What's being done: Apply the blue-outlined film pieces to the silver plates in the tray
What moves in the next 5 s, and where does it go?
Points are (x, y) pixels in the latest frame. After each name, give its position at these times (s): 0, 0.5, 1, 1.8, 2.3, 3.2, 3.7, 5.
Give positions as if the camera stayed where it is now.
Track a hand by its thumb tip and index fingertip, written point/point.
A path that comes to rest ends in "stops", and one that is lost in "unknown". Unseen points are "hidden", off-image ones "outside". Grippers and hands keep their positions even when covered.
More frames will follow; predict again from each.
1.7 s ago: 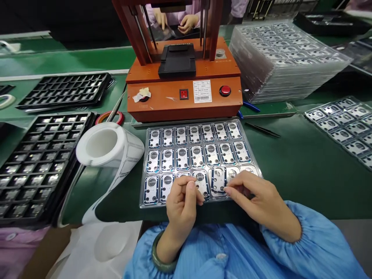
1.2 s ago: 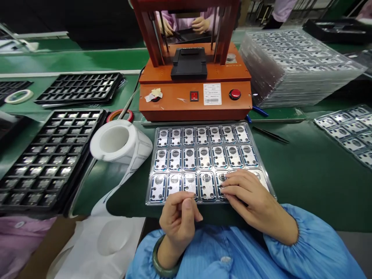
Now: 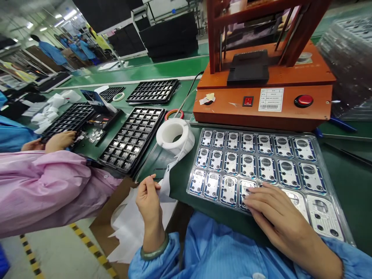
blue-outlined film piece: (159, 175) (196, 181) (281, 195) (305, 202) (304, 202) (295, 200) (296, 200) (299, 205)
left hand: (150, 178)/(155, 178) (179, 204)/(188, 190) (260, 199)/(256, 184) (283, 202)/(286, 200) (291, 208)/(293, 212) stops
right hand: (253, 209)/(244, 204) (257, 210)/(247, 203) (296, 209)/(292, 206) (320, 219)/(326, 230) (324, 214)/(321, 222) (310, 211)/(312, 221) (310, 211)/(311, 221) (313, 216)/(317, 228)

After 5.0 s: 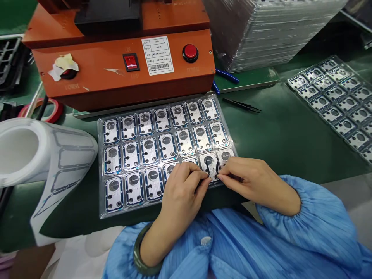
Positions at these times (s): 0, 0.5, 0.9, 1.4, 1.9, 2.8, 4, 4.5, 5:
silver plate: (210, 167) (210, 167) (211, 166) (200, 163) (192, 168) (189, 177) (188, 182) (197, 194) (198, 196)
blue-outlined film piece: (212, 170) (210, 169) (211, 168) (200, 165) (191, 169) (189, 178) (188, 184) (197, 196) (198, 198)
left hand: (206, 178)/(208, 179) (206, 177)/(205, 180) (201, 177)/(203, 178) (193, 180)/(187, 163) (188, 176)/(190, 162) (178, 177)/(185, 168) (176, 177)/(184, 173) (188, 185)/(193, 187) (190, 185)/(193, 192)
right hand: (221, 174)/(225, 182) (219, 177)/(224, 177) (222, 175)/(225, 177) (212, 173)/(215, 174) (203, 176)/(205, 178) (201, 185)/(203, 188) (198, 184)/(202, 192) (198, 174)/(202, 184) (190, 179)/(201, 186)

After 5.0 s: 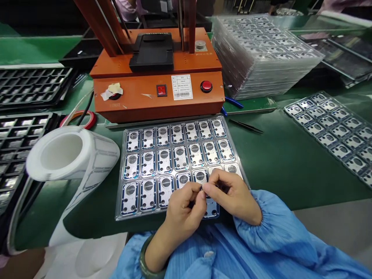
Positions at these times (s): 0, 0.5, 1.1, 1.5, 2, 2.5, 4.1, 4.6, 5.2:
silver plate: (210, 203) (210, 201) (206, 207) (203, 205) (194, 196) (202, 192) (206, 213) hidden hidden
blue-outlined film piece: (210, 205) (210, 203) (206, 208) (203, 206) (194, 197) (202, 193) (206, 214) hidden hidden
white roll of film pieces: (62, 153) (62, 153) (62, 153) (62, 153) (62, 153) (62, 153) (62, 153) (52, 193) (69, 163)
translucent white liner strip: hidden hidden hidden hidden hidden hidden (65, 230) (54, 260) (75, 239)
left hand: (202, 192)/(205, 199) (202, 192)/(203, 199) (196, 188)/(200, 198) (191, 186)/(195, 198) (176, 182)/(183, 191) (181, 183)/(186, 185) outside/(25, 273) outside outside
right hand: (204, 186)/(212, 194) (202, 182)/(213, 192) (209, 185)/(214, 194) (209, 186)/(211, 196) (209, 209)/(215, 212) (215, 196)/(220, 204) (173, 194)/(184, 184) (41, 234)/(62, 215) (60, 189)/(76, 178)

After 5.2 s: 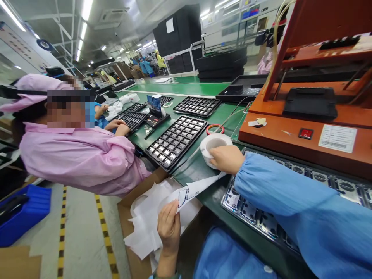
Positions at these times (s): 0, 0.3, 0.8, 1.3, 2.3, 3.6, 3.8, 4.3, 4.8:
white roll of film pieces: (216, 148) (218, 142) (219, 138) (220, 138) (220, 138) (220, 138) (220, 138) (217, 139) (216, 140)
translucent white liner strip: (195, 188) (201, 184) (200, 180) (211, 176) (213, 170) (202, 166) (205, 165) (194, 175) (192, 177)
left hand: (175, 210)/(178, 202) (179, 213)/(182, 204) (180, 224)/(176, 205) (201, 187)/(203, 175) (200, 178)/(202, 177) (180, 173)/(181, 171) (195, 163)/(193, 155) (228, 152)/(224, 150) (228, 154)/(223, 154)
right hand: (211, 159)/(215, 158) (219, 157)/(215, 150) (218, 153)/(220, 144) (229, 159)/(228, 147) (228, 164)/(230, 161) (233, 147)/(231, 149) (229, 146)/(228, 149) (229, 150)/(227, 150) (229, 152)/(225, 153)

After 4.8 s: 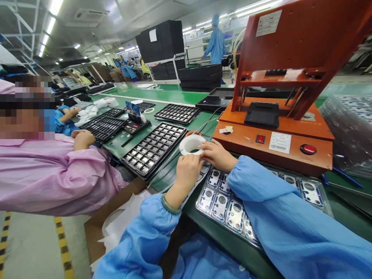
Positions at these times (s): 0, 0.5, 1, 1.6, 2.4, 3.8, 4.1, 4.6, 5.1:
blue-outlined film piece: (165, 222) (165, 222) (165, 222) (169, 212) (166, 215) (274, 221) (298, 234) (318, 236) (322, 240)
translucent white liner strip: (166, 184) (158, 182) (126, 183) (125, 226) (125, 226) hidden hidden hidden hidden
left hand: (203, 160)/(199, 160) (202, 164)/(201, 168) (149, 203)/(150, 204) (163, 207)/(170, 209) (170, 221)/(173, 219) (175, 193)/(176, 186) (268, 229)/(270, 222) (294, 237)/(289, 243) (305, 243)/(297, 247)
right hand: (203, 158)/(201, 159) (202, 155)/(201, 159) (201, 159)/(199, 160) (198, 169)/(196, 171) (169, 222)/(177, 219) (289, 230)/(284, 227) (317, 246)/(308, 240) (353, 253)/(335, 233) (334, 255)/(328, 254)

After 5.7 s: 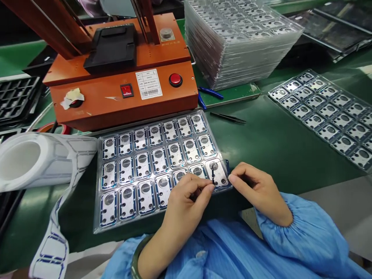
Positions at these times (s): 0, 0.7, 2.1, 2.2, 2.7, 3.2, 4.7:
silver plate: (217, 174) (217, 174) (217, 174) (217, 174) (217, 174) (217, 174) (191, 171)
blue-outlined film piece: (220, 174) (219, 174) (217, 173) (217, 173) (218, 174) (218, 174) (189, 173)
left hand: (212, 187)/(216, 187) (211, 185)/(216, 187) (212, 184)/(216, 184) (212, 184)/(215, 185) (212, 184)/(213, 184) (211, 184)/(212, 185) (186, 182)/(187, 175)
right hand: (229, 177)/(233, 185) (228, 176)/(232, 185) (227, 176)/(231, 185) (227, 176)/(230, 185) (226, 178)/(227, 185) (226, 181)/(233, 187) (200, 175)/(201, 179)

